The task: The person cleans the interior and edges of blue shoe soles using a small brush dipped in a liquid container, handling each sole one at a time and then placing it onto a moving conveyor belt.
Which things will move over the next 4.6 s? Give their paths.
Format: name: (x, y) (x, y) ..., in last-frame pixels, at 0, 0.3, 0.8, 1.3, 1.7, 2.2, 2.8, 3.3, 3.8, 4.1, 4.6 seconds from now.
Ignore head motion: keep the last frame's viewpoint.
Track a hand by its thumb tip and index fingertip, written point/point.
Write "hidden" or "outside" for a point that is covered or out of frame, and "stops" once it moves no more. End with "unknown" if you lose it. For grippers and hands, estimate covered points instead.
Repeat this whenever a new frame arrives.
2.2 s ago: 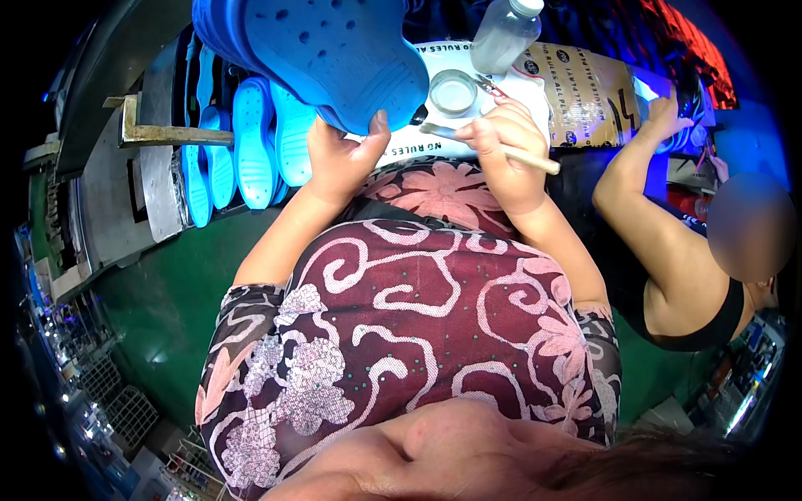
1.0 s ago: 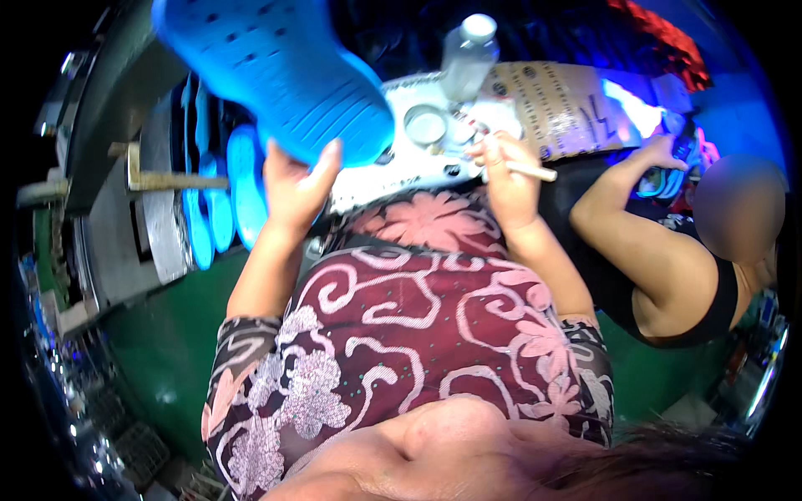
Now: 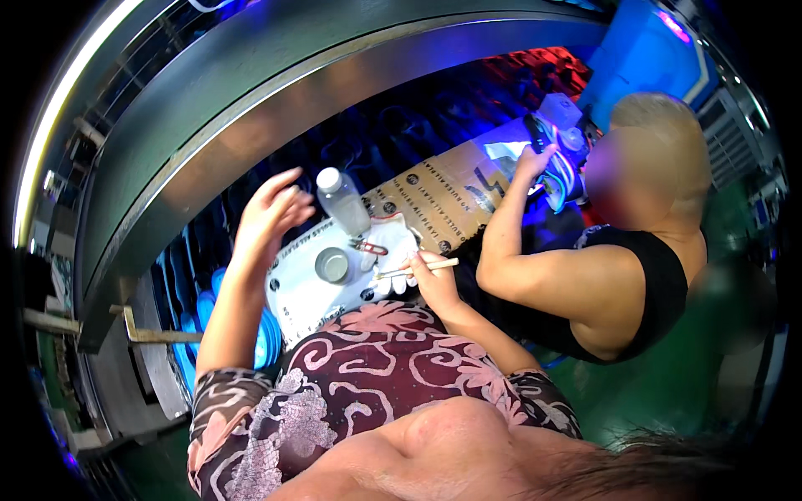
small wooden-handled brush: (417, 268) (415, 267) (408, 268) (392, 250) (378, 251) (397, 238) (372, 286) (375, 285) (369, 291) (372, 289) (377, 289)
stack of blue shoe soles: (257, 328) (257, 328) (257, 328) (257, 328) (257, 309) (256, 293) (255, 262) (264, 267) (265, 269) (261, 271) (254, 286)
left hand: (292, 189)/(297, 174) (212, 340)/(205, 333) (247, 336)/(239, 329) (249, 342)/(240, 338) (246, 339)/(239, 336) (287, 326)/(274, 308) (303, 291)/(281, 273) (311, 295)/(285, 277) (310, 294)/(287, 278) (311, 294)/(287, 280) (310, 293)/(302, 282)
right hand: (411, 255)/(404, 267) (410, 253)/(403, 268) (401, 252)/(397, 267) (378, 242)/(379, 249) (363, 252)/(370, 251) (392, 225)/(383, 237) (360, 276)/(359, 282) (358, 279)/(363, 284) (352, 290)/(358, 290) (356, 287)/(362, 287) (361, 283)/(366, 290)

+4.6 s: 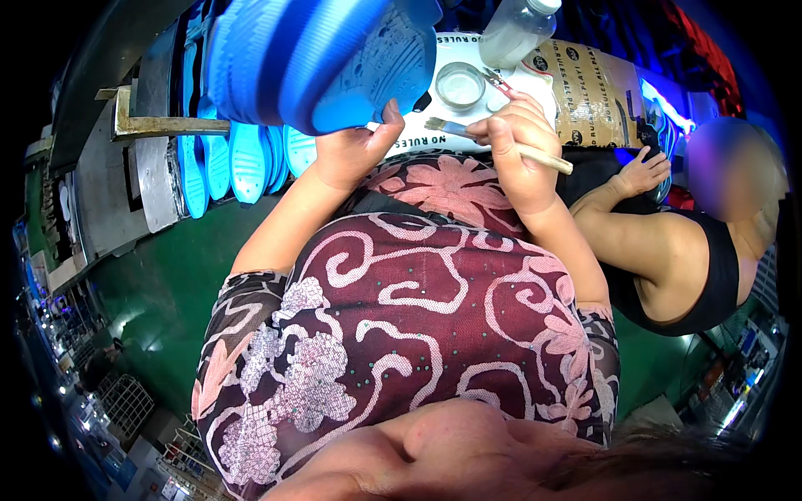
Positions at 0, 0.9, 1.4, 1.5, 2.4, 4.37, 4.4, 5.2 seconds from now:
small wooden-handled brush: (499, 144) (560, 156) (558, 150) (553, 144) (528, 129) (490, 142) (487, 142) (523, 148)
stack of blue shoe soles: (249, 157) (249, 157) (249, 157) (249, 157) (244, 96) (348, 37) (345, 37) (328, 25)
right hand: (484, 124)/(479, 136) (579, 141)/(550, 146) (572, 132)/(543, 139) (566, 126)/(537, 132) (544, 110)/(519, 122) (467, 127)/(473, 134) (464, 128)/(470, 134) (517, 120)/(506, 133)

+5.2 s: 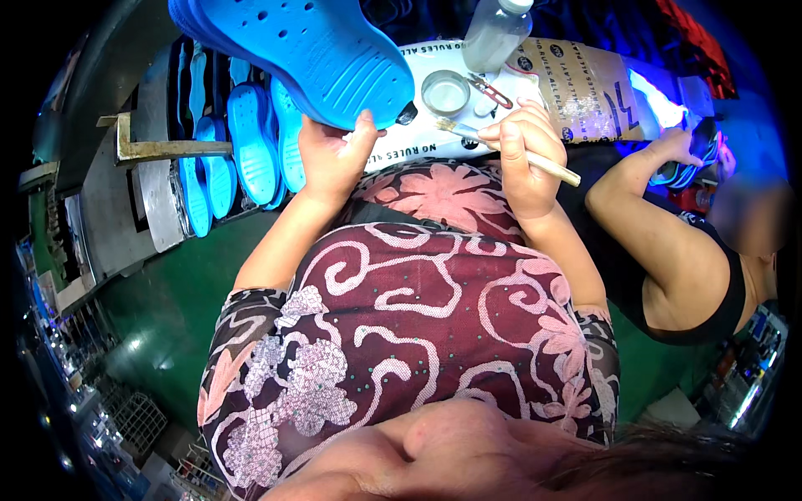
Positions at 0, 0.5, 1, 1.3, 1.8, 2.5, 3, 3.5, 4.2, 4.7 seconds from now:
small wooden-handled brush: (509, 150) (553, 162) (545, 157) (538, 146) (514, 144) (514, 130) (481, 145) (483, 147) (490, 149) (480, 151)
stack of blue shoe soles: (288, 135) (288, 135) (288, 135) (288, 135) (288, 135) (284, 70) (325, 41) (324, 49) (325, 55) (321, 56)
left hand: (369, 111)/(348, 87) (427, 124)/(449, 43) unknown
right hand: (501, 123)/(492, 136) (544, 135)/(528, 146) (551, 138)/(533, 146) (543, 128)/(520, 134) (516, 127)/(495, 136) (522, 106)/(496, 119) (470, 125)/(467, 141) (468, 127)/(469, 136) (473, 126)/(473, 137) (463, 136)/(467, 143)

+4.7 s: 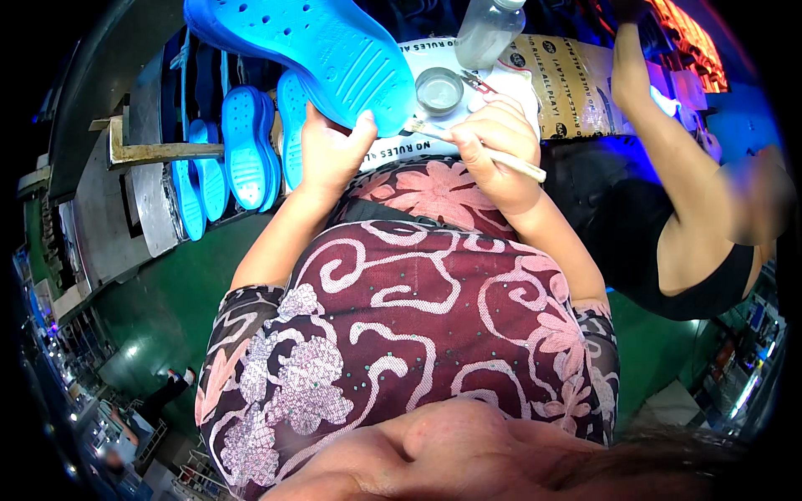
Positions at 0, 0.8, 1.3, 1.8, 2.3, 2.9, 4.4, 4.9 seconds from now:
small wooden-handled brush: (476, 148) (487, 144) (518, 146) (535, 156) (536, 152) (497, 135) (504, 121) (480, 143)
stack of blue shoe soles: (316, 53) (273, 71) (256, 38) (686, 25) hidden hidden hidden hidden
stack of blue shoe soles: (249, 148) (249, 148) (249, 148) (249, 148) (249, 148) (249, 148) (305, 53) (323, 47)
left hand: (374, 113)/(347, 80) (380, 114)/(364, 92) (368, 97)/(337, 64) (663, 42)/(655, 20) outside (235, 176)/(224, 173) (354, 116)/(332, 98) (370, 112)/(347, 83)
right hand: (459, 133)/(463, 140) (478, 124)/(472, 135) (510, 120)/(501, 131) (538, 135)/(525, 146) (542, 135)/(522, 142) (497, 117)/(479, 127) (512, 100)/(483, 112) (470, 126)/(466, 134)

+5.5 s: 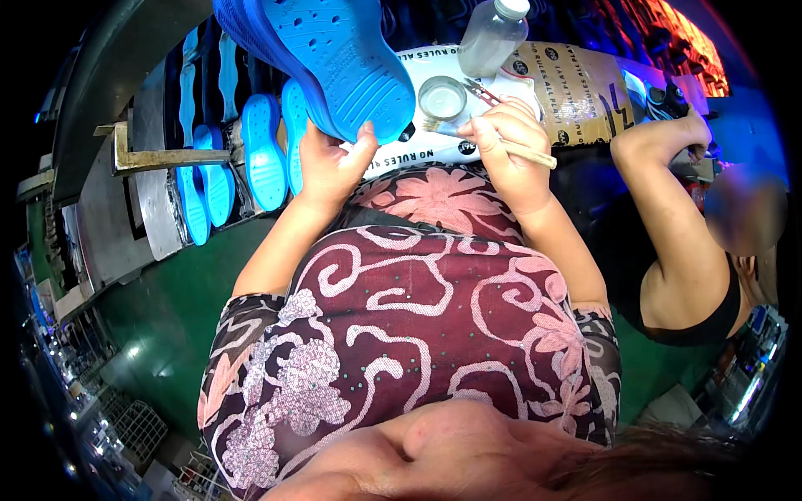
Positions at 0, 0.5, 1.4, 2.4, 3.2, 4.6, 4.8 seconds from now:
small wooden-handled brush: (489, 142) (480, 150) (484, 149) (536, 154) (508, 142) (478, 150) (489, 151)
stack of blue shoe soles: (328, 63) (312, 65) (306, 69) hidden hidden hidden hidden
stack of blue shoe soles: (296, 132) (296, 132) (296, 132) (296, 132) (296, 132) (338, 49) (331, 51)
left hand: (370, 126)/(345, 93) (372, 125)/(349, 96) (375, 128)/(364, 108) unknown
right hand: (475, 123)/(473, 132) (468, 131)/(464, 140) (465, 132)/(469, 139) (543, 136)/(522, 143) (509, 125)/(489, 136) (463, 130)/(461, 141) (478, 129)/(473, 140)

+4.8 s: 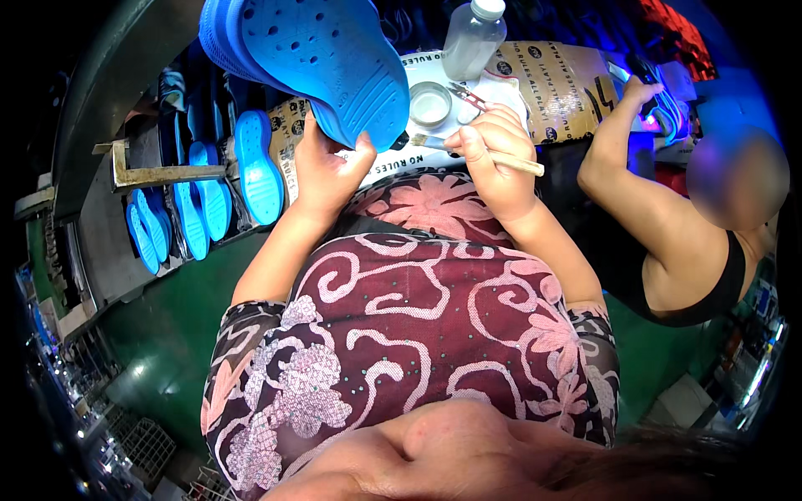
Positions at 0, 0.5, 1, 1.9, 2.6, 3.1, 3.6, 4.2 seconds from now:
small wooden-handled brush: (476, 153) (469, 155) (460, 157) (513, 160) (526, 163) (508, 148) (499, 151) (495, 135)
stack of blue shoe soles: (316, 65) (310, 68) (285, 75) (235, 68) hidden hidden hidden hidden
stack of blue shoe soles: (258, 167) (258, 167) (258, 167) (258, 167) (258, 167) (258, 167) (258, 167) (250, 117)
left hand: (366, 135)/(337, 96) (364, 133)/(335, 100) (371, 136)/(334, 102) (343, 122)/(303, 83) unknown
right hand: (464, 132)/(460, 143) (448, 140)/(455, 149) (438, 145)/(448, 150) (512, 138)/(495, 149) (531, 144)/(513, 153) (509, 129)/(490, 139) (500, 131)/(482, 145) (504, 108)/(479, 126)

